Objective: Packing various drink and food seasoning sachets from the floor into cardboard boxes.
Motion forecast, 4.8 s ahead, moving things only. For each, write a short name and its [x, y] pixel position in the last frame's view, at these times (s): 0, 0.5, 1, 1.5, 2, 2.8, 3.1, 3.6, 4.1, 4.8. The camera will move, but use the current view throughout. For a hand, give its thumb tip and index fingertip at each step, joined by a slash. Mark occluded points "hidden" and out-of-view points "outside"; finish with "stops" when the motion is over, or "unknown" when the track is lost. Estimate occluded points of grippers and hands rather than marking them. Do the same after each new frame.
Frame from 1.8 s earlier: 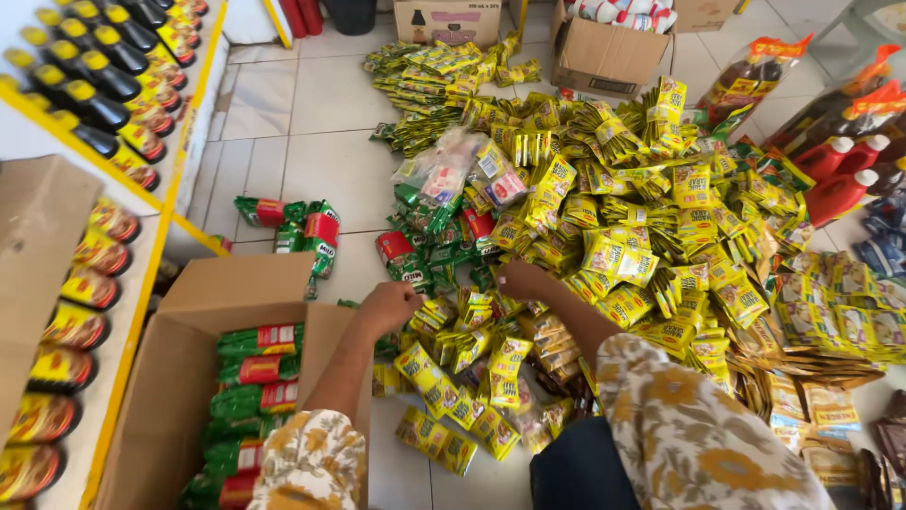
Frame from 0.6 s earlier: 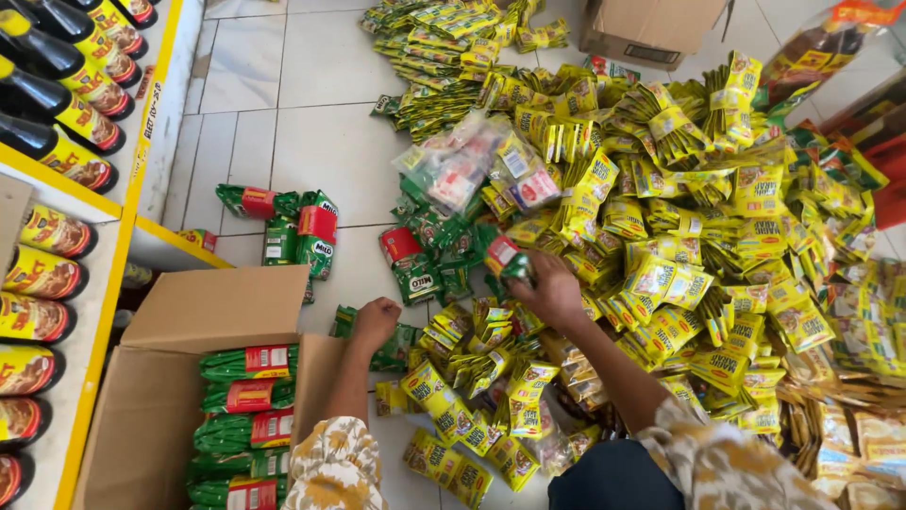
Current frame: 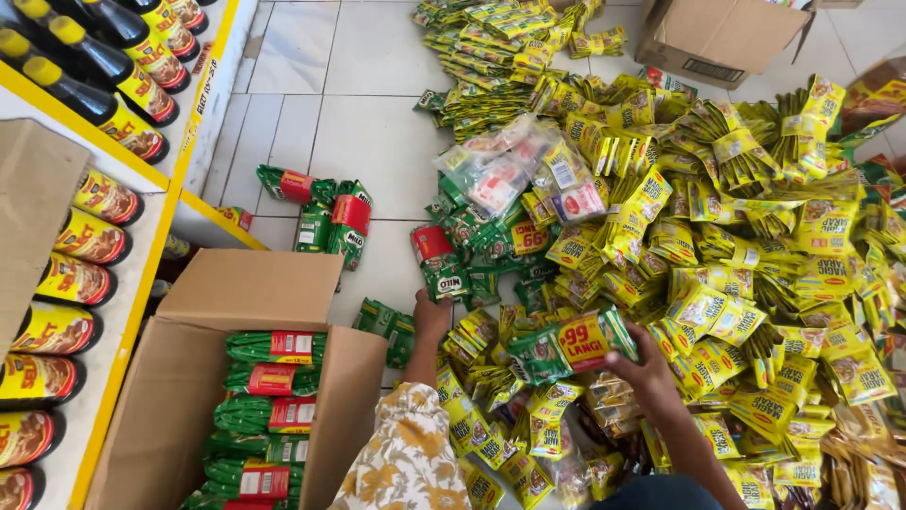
green Milo bundle with red and yellow price band: [571, 347] [596, 347] [593, 395] [611, 417] outside outside outside [233, 442] [147, 482] outside
green Milo bundle with red band: [439, 262] [451, 282] [487, 344] hidden hidden hidden hidden hidden outside hidden
left hand: [449, 295]/[427, 287] [434, 283]/[433, 284] [434, 318]/[425, 315] [522, 415]/[518, 357] outside/[423, 457] outside outside outside outside outside
right hand: [614, 348]/[614, 325] [644, 342]/[619, 330] [616, 356]/[581, 354] [660, 370]/[598, 329] outside/[564, 452] outside [447, 452]/[385, 417] [241, 411]/[234, 390] [183, 501]/[172, 445] outside

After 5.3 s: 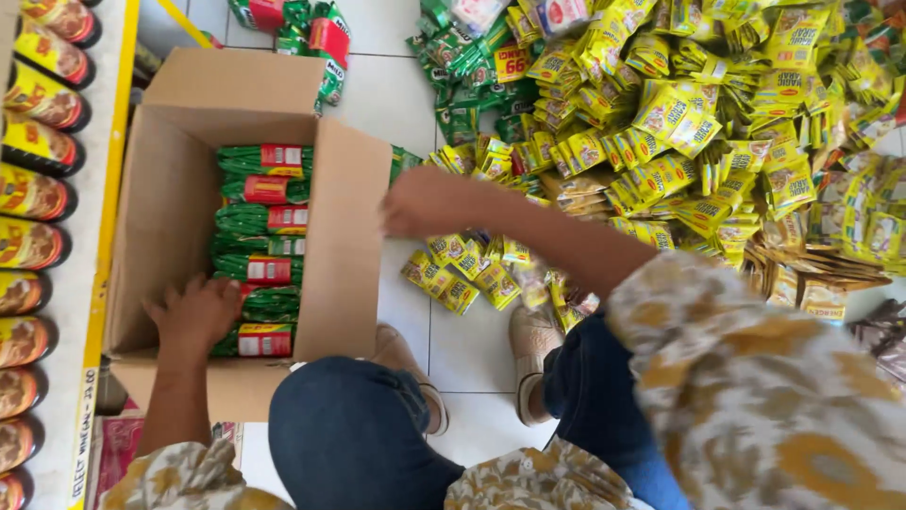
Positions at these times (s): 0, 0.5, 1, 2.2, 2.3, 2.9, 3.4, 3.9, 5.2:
Milo bundle with green band: hidden hidden [501, 39] [589, 157] [583, 161] [563, 141] [502, 132] [338, 178] [228, 268]
green Milo bundle with 99 price band: [504, 64] [504, 64] hidden [506, 63] [506, 63] [466, 59] [361, 122] [259, 249] hidden
left hand: [235, 290]/[227, 280] [425, 116]/[416, 121] [446, 131]/[436, 140] [490, 79]/[480, 83] [492, 80]/[483, 83] [431, 45]/[421, 36] [366, 112]/[367, 97] [265, 269]/[251, 227] [261, 280]/[240, 250]
right hand: [385, 233]/[411, 225] [507, 136]/[513, 133] [485, 35]/[487, 63] [615, 144]/[586, 145] [605, 143]/[579, 150] [572, 140]/[556, 131] [499, 105]/[482, 108] [353, 170]/[327, 138] [273, 265]/[263, 249]

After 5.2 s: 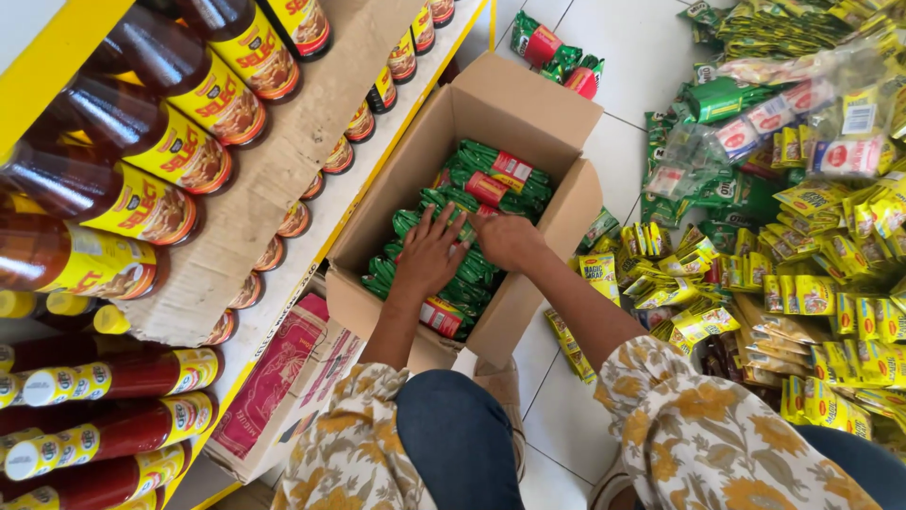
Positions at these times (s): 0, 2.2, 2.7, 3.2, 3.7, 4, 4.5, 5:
Milo bundle with green band: [456, 224] [478, 205] hidden hidden hidden hidden hidden hidden
green Milo bundle with wide red band: [582, 79] [582, 79] [582, 79] [582, 79] [582, 79] [616, 85] [647, 146] [654, 160]
Milo bundle with green band: [591, 70] [591, 70] [591, 70] [591, 70] [591, 70] [591, 70] [579, 82] [611, 73]
left hand: [467, 246]/[464, 214] [560, 210]/[540, 188] [648, 83]/[627, 90] [581, 62]/[572, 68] [533, 82]/[528, 85] [545, 89]/[537, 92] [565, 112]/[532, 99] [578, 103]/[572, 94]

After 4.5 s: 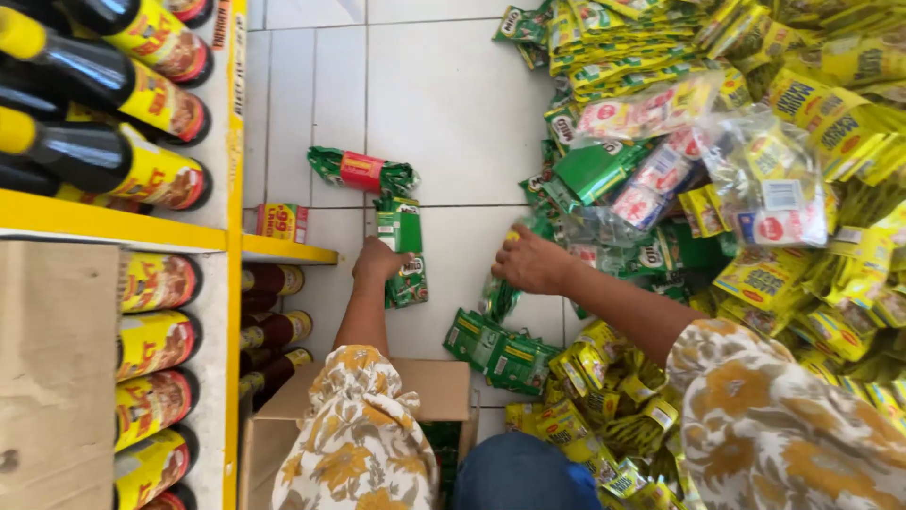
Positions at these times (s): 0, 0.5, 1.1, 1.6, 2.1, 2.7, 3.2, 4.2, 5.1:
green Milo bundle with wide red band: [510, 269] [526, 289] [677, 317] outside outside outside [363, 505] [383, 485] [383, 485]
Milo bundle with green band: [402, 251] [429, 237] [531, 369] outside outside outside outside outside outside
thick Milo bundle with green band: [689, 251] [689, 251] hidden hidden hidden hidden hidden hidden [640, 255]
left hand: [411, 248]/[372, 243] [417, 246]/[407, 232] [454, 290]/[484, 263] outside outside/[389, 497] outside outside outside/[373, 489] [610, 494]/[570, 504]
right hand: [509, 268]/[502, 261] [537, 297]/[526, 285] [670, 337]/[651, 298] outside/[702, 475] outside/[854, 362] outside outside/[382, 481] [606, 487]/[629, 465] [668, 277]/[647, 278]

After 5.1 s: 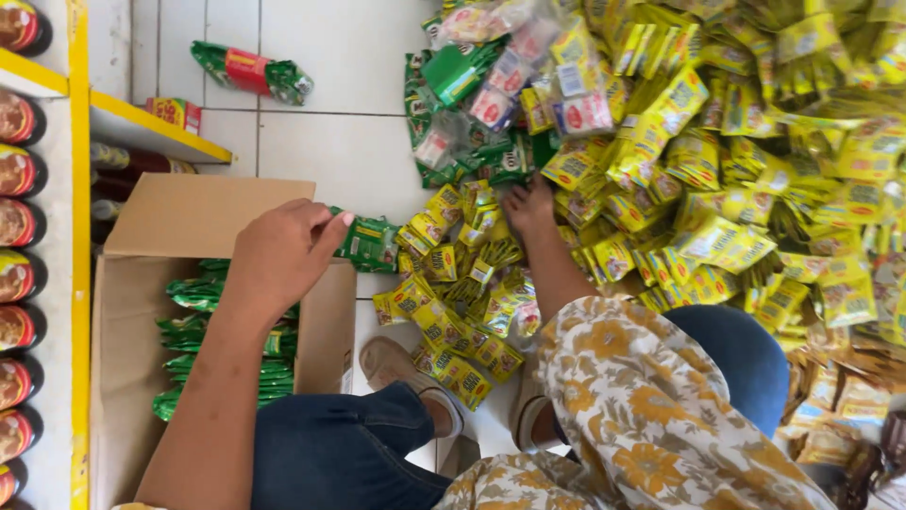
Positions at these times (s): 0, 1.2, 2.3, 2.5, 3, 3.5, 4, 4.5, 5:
thick Milo bundle with green band: [524, 159] [517, 134] [480, 157] [479, 133] [515, 73] [469, 71] [486, 85] [475, 94] [462, 112]
green Milo bundle with red and yellow price band: hidden [505, 232] hidden hidden [414, 178] [127, 218] [197, 292] [204, 300] [228, 279]
left hand: [349, 221]/[326, 239] [438, 254]/[424, 256] [517, 208]/[502, 197] [517, 211]/[497, 202] [384, 158]/[412, 149] [196, 226]/[134, 151] [235, 294]/[250, 280] [241, 278]/[257, 256] [285, 277]/[287, 241]
right hand: [537, 170]/[524, 175] [518, 80]/[510, 88] [471, 127]/[464, 127] [472, 93]/[467, 97] [525, 35]/[502, 43] [492, 9]/[439, 39] [489, 32]/[464, 57] [466, 44]/[453, 65] [450, 67]/[437, 87]

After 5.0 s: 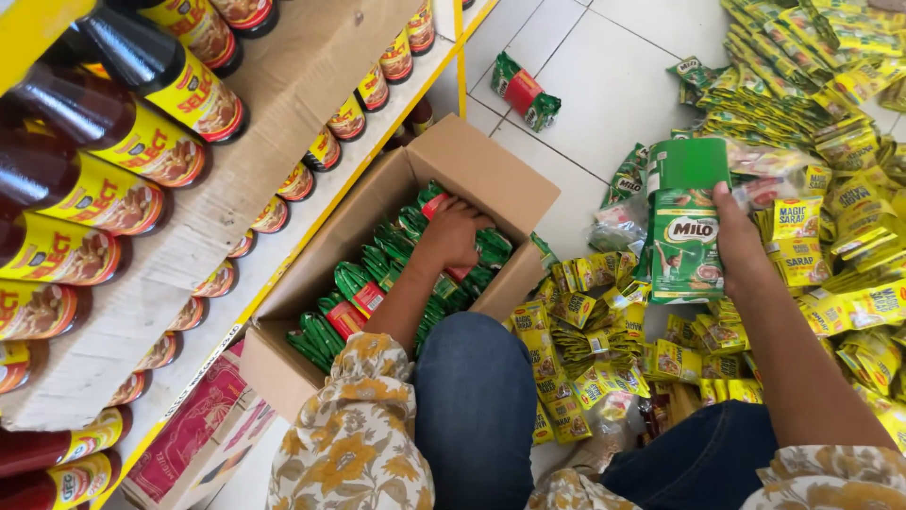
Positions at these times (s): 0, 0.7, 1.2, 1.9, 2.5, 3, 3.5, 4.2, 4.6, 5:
thick Milo bundle with green band: [688, 220] [610, 211] [395, 228] [663, 316] [646, 319] [627, 322] stops
open brown cardboard box: [403, 269] [403, 269] [403, 269] [403, 269] [425, 270] [425, 302] [403, 282] [395, 318] [393, 325] [403, 334]
left hand: [471, 251]/[491, 227] [403, 240]/[384, 232] [387, 258]/[357, 245] [335, 346]/[299, 341] [431, 448]/[407, 390] [419, 419]/[418, 390] [317, 334]/[283, 336] [341, 410]/[335, 402] [290, 411]/[297, 399] [292, 382]/[277, 368]
right hand: [722, 185]/[690, 192] [619, 219]/[618, 179] [431, 253]/[418, 206] [639, 303]/[651, 283] [577, 174]/[546, 177] [511, 263]/[498, 247] [503, 295]/[481, 258] [528, 283]/[475, 261] [510, 303]/[463, 253] [521, 332]/[499, 278]

